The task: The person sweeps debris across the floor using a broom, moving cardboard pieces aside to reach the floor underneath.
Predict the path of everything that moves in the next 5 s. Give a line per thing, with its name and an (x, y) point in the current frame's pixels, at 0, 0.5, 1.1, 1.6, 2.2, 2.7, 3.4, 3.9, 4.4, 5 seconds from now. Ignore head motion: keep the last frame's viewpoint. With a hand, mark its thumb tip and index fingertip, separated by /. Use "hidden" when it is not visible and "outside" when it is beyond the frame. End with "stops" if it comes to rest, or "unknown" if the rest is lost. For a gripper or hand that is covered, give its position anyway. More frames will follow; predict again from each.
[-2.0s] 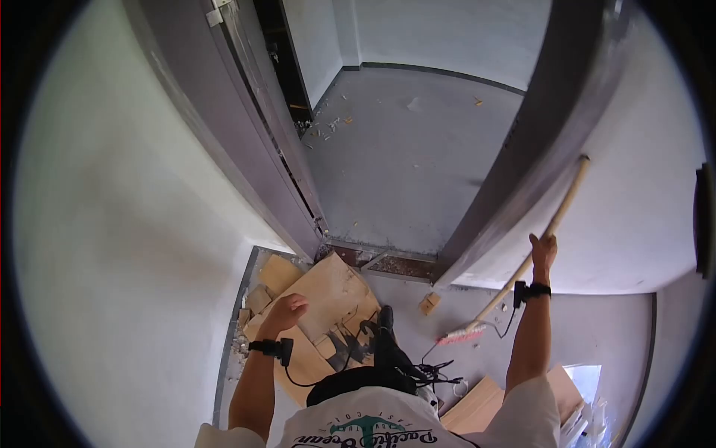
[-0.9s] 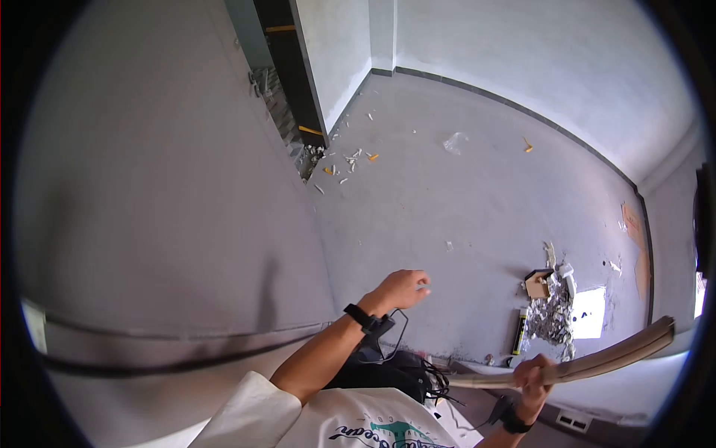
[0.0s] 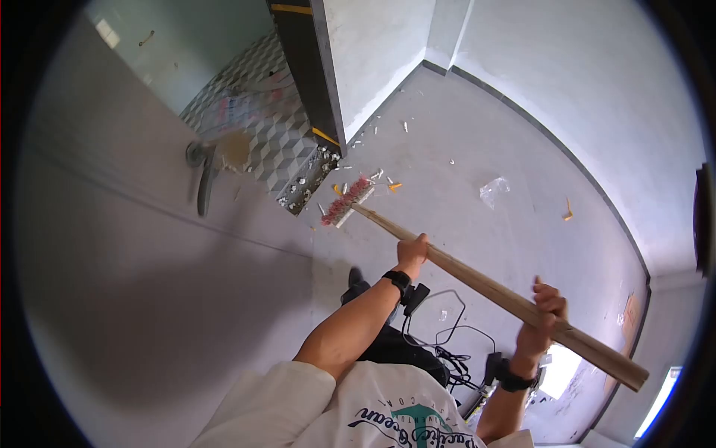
wooden broom with red bristles: (459, 270) (403, 135) (458, 126) (446, 83) (484, 54) (474, 31) (465, 19) (457, 24) (468, 52) (471, 56)
left hand: (430, 241)/(428, 250) (378, 151)/(376, 157) (447, 151)/(443, 157) (434, 100)/(433, 102) (472, 82)/(471, 84) (467, 50)/(466, 53) (461, 40)/(460, 42) (452, 51)/(451, 54) (442, 82)/(441, 89) (454, 76)/(453, 81)
right hand: (563, 322)/(552, 312) (472, 108)/(472, 117) (546, 106)/(544, 115) (477, 73)/(481, 77) (536, 33)/(538, 44) (488, 10)/(492, 18) (484, 1)/(488, 4) (481, 0)/(484, 2) (501, 24)/(500, 24) (507, 40)/(509, 40)

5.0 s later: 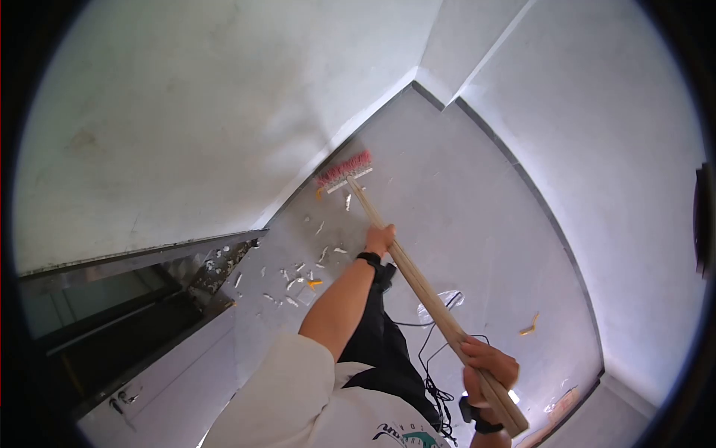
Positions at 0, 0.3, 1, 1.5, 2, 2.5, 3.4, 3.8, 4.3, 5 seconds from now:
wooden broom with red bristles: (405, 264) (475, 322) (460, 263) (506, 221) (510, 208) (561, 194) (568, 184) (562, 270) (514, 226) (474, 341)
crumpled clear plastic wrapper: (443, 304) (443, 304) (443, 304) (443, 304) (443, 304) (443, 304) (443, 304) (443, 304) (443, 304) (454, 317)
left hand: (393, 226)/(390, 233) (461, 292)/(459, 301) (444, 248)/(429, 246) (492, 225)/(474, 221) (491, 203)/(477, 206) (533, 186)/(527, 189) (537, 187)/(527, 189) (543, 290)/(526, 286) (499, 213)/(487, 207) (464, 329)/(451, 316)
right hand: (466, 366)/(475, 361) (556, 426)/(556, 423) (515, 348)/(520, 355) (615, 371)/(616, 359) (583, 256)/(576, 266) (639, 298)/(636, 299) (638, 215)/(637, 219) (637, 341)/(637, 346) (535, 308)/(531, 313) outside

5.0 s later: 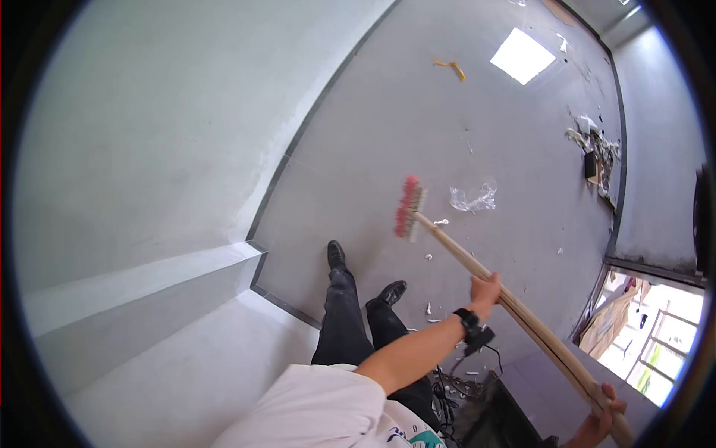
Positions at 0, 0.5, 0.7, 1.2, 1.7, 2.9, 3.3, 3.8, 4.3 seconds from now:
wooden broom with red bristles: (509, 301) (345, 153) (359, 109) (429, 88) (399, 108) (399, 13) (433, 17) (479, 3) outside
crumpled clear plastic wrapper: (473, 198) (479, 183) stops
left hand: (495, 271)/(482, 279) (316, 165)/(323, 172) (348, 123)/(353, 134) (435, 97)/(436, 117) (389, 125)/(391, 135) (372, 54)/(376, 62) (426, 47)/(421, 62) (490, 44)/(492, 59) (390, 11)/(393, 18)
right hand: (606, 408)/(609, 399) (395, 97)/(394, 90) (427, 52)/(430, 49) (614, 70)/(617, 75) (492, 81)/(495, 85) outside outside unknown

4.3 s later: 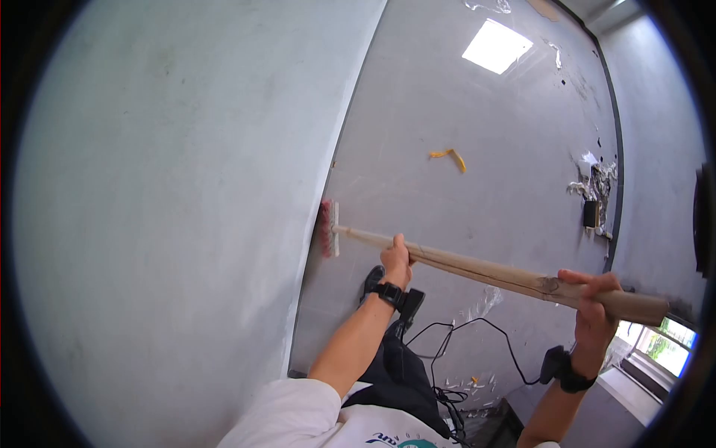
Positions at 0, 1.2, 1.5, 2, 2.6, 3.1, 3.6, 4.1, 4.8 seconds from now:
wooden broom with red bristles: (447, 261) (486, 235) (560, 223) (523, 226) (578, 174) (503, 96) (558, 71) (519, 47) outside
long bent yellow strip: (452, 155) (519, 153) (502, 168) stops
left hand: (402, 235)/(407, 243) (450, 215)/(451, 224) (533, 209)/(530, 218) (479, 224)/(481, 234) (555, 170)/(545, 184) (471, 113)/(473, 127) (547, 95)/(547, 110) (490, 69)/(491, 80) (473, 15)/(474, 25)
right hand: (591, 301)/(592, 290) (601, 293)/(594, 290) (687, 287)/(682, 280) (635, 232)/(630, 241) unknown

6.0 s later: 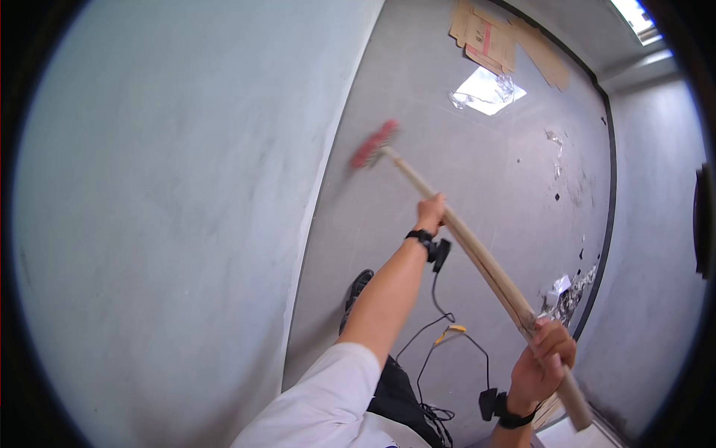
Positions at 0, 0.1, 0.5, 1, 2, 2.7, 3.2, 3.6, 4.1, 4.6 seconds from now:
wooden broom with red bristles: (459, 231) (500, 232) (500, 314) (482, 344) (501, 277) (554, 192) (539, 138) (607, 132) (522, 66) (565, 46)
left hand: (444, 195)/(443, 203) (486, 195)/(485, 208) (483, 282)/(472, 289) (456, 310)/(454, 319) (466, 242)/(462, 249) (522, 192)/(518, 206) (501, 147)/(500, 157) (588, 141)/(588, 155) (473, 78)/(474, 86) (552, 55)/(547, 70)
right hand: (561, 357)/(555, 361) (585, 394)/(582, 390) (627, 416)/(621, 422) (560, 408)/(553, 409) (585, 346)/(579, 342) unknown

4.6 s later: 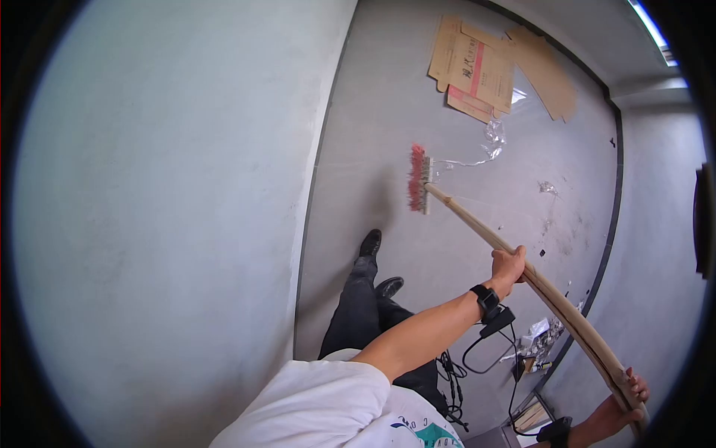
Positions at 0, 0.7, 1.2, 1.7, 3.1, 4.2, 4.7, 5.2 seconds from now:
wooden broom with red bristles: (533, 277) (438, 287) (519, 271) (558, 240) (499, 80) (524, 39) (439, 45) (543, 80)
flattened printed cardboard box with red stripe: (473, 69) (473, 69) (473, 69) (473, 69) (473, 69) (495, 12) (517, 37) (517, 37)
left hand: (523, 247)/(510, 258) (397, 273)/(404, 278) (497, 239)/(488, 249) (539, 210)/(525, 224) (448, 82)/(450, 93) (539, 65)/(529, 81) (407, 65)/(407, 73) (534, 110)/(534, 121)
right hand: (638, 415)/(640, 393) (573, 257)/(554, 255) (620, 348)/(613, 331) unknown

